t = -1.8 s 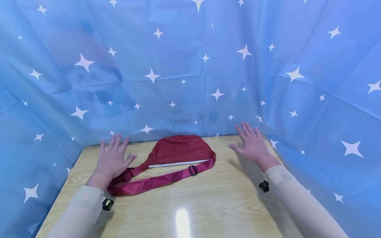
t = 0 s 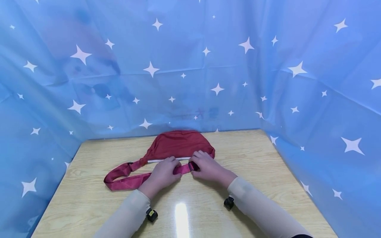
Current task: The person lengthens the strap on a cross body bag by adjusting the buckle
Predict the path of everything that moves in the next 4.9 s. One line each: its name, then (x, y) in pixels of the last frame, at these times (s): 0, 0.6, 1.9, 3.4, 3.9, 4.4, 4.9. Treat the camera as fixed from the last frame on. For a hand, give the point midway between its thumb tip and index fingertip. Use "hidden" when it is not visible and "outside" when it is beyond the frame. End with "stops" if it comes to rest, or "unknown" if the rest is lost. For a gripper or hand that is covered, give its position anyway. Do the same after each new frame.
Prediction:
left hand: (186, 171) (186, 166) (192, 161) (190, 165) (186, 164) (183, 166) (190, 165)

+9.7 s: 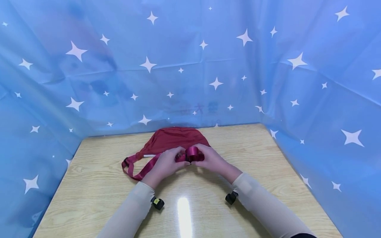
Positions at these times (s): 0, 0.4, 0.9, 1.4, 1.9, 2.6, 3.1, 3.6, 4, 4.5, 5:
right hand: (196, 158) (197, 158) (193, 155) (194, 154) (199, 152) (203, 151) (193, 152) (194, 151) (200, 150) (202, 150) (206, 150)

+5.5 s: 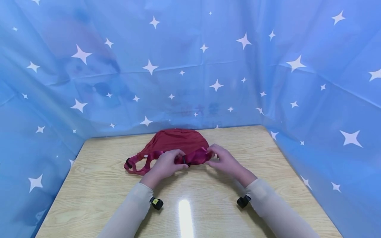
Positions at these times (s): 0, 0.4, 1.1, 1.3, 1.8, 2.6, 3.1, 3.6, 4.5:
right hand: (210, 159) (208, 159) (212, 157) (214, 157) (204, 159) (209, 157) (207, 158) (197, 162) (202, 160)

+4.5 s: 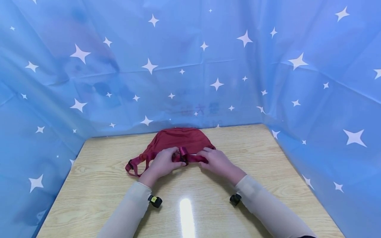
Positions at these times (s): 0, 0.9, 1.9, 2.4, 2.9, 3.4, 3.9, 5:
right hand: (203, 160) (208, 161) (192, 159) (200, 159) (205, 158) (187, 157) (191, 159) (192, 161)

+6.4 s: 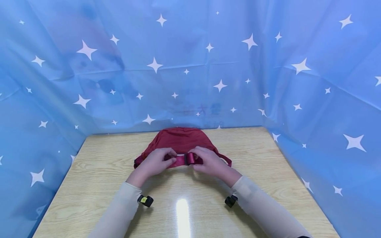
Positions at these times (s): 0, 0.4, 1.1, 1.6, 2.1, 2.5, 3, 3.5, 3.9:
left hand: (181, 159) (179, 162) (186, 160) (177, 162) (177, 163) (180, 162) (184, 161) (187, 159) (189, 162)

